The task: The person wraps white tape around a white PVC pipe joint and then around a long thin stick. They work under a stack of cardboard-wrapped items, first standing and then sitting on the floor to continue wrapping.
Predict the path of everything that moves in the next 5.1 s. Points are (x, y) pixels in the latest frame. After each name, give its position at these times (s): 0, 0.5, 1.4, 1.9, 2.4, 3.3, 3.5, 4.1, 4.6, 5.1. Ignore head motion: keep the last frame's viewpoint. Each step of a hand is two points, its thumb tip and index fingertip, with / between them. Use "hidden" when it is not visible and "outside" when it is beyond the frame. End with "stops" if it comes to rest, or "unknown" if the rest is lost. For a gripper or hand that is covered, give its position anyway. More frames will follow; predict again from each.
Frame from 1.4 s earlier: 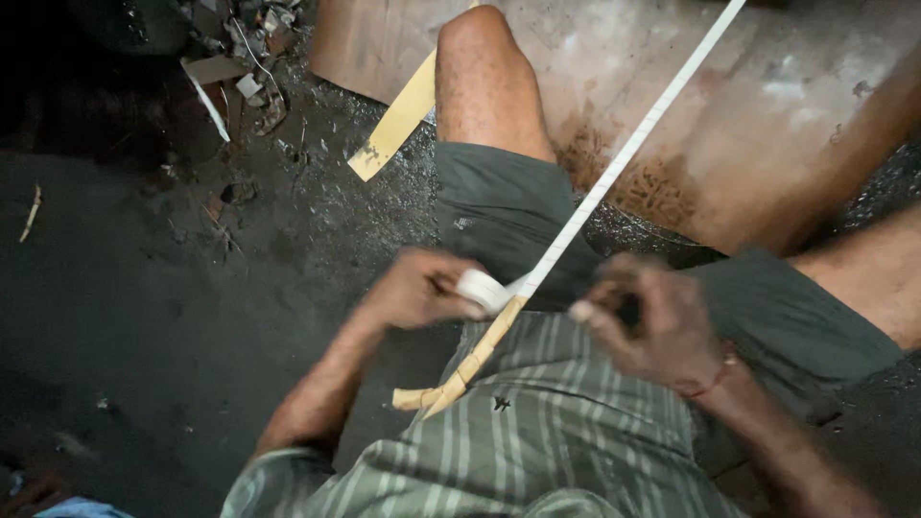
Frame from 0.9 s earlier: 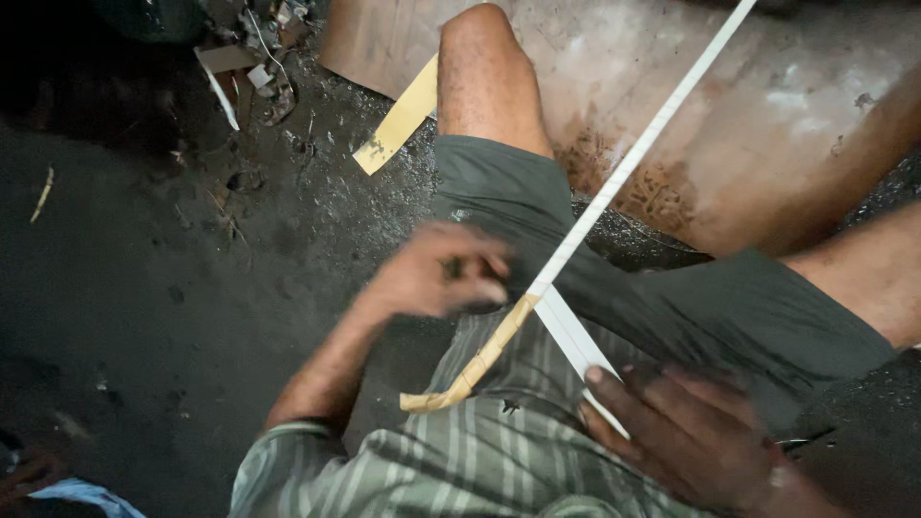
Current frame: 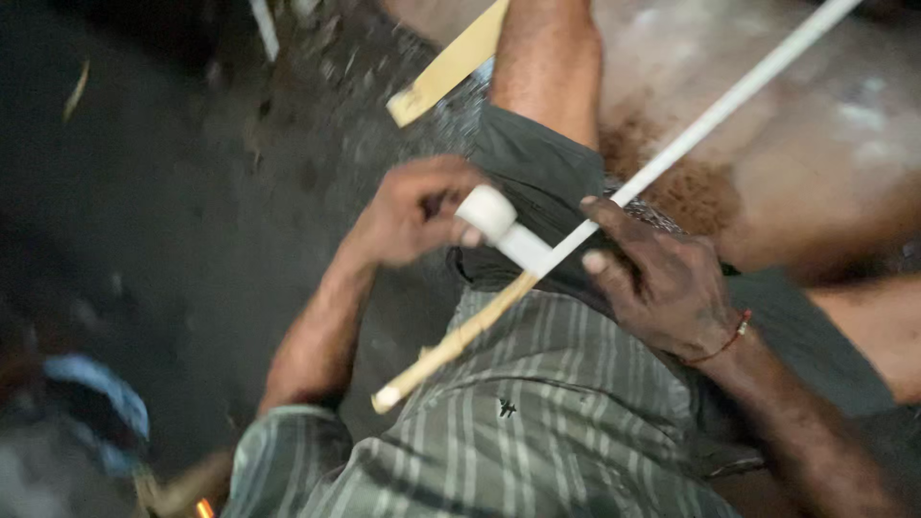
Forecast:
white tape roll: (486, 213) (485, 228) (608, 413) (486, 275) (541, 314) (457, 249) (475, 263) (558, 408) (463, 272) (497, 288)
left hand: (480, 239)/(485, 193) (476, 254)/(493, 196) (507, 280)/(543, 243) (467, 288)/(488, 242) (523, 323)/(540, 304) (443, 268)/(458, 226) (471, 285)/(490, 256) (501, 308)/(539, 265) (494, 276)/(490, 255) (486, 306)/(502, 286)
right hand: (601, 257)/(606, 214) (597, 242)/(600, 207) (600, 389)/(605, 371) (483, 351)/(544, 310) (519, 327)/(545, 273) (502, 349)/(569, 285) (559, 300)/(596, 279) (548, 395)/(555, 370) (440, 292)/(456, 257) (516, 322)/(550, 276)

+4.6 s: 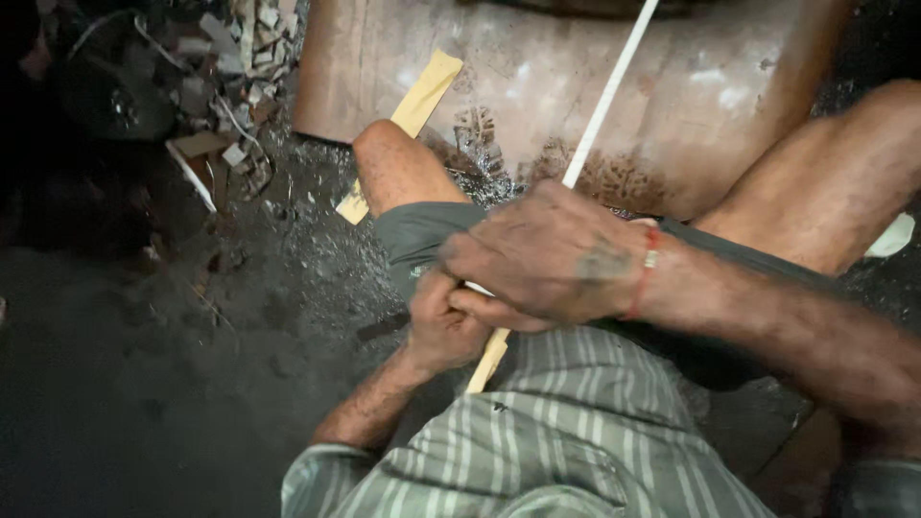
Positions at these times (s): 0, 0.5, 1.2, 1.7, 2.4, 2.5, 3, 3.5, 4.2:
white tape roll: (476, 288) (503, 322) (624, 368) (484, 264) (530, 304) (548, 313) (639, 335) (534, 259) (464, 269)
left hand: (502, 291)/(491, 270) (500, 344)/(506, 319) (543, 329)/(537, 267) (516, 312)/(495, 246) (528, 317)/(532, 283) (544, 320)/(548, 290) (542, 333)/(543, 253) (536, 309)/(490, 228) (469, 286)/(467, 247)
right hand: (466, 303)/(468, 264) (540, 328)/(550, 272) (601, 367)/(588, 338) (470, 260)/(483, 256) (551, 295)/(565, 261) (552, 323)/(554, 287) (620, 334)/(600, 315) (512, 270)/(510, 243) (545, 274)/(556, 244)

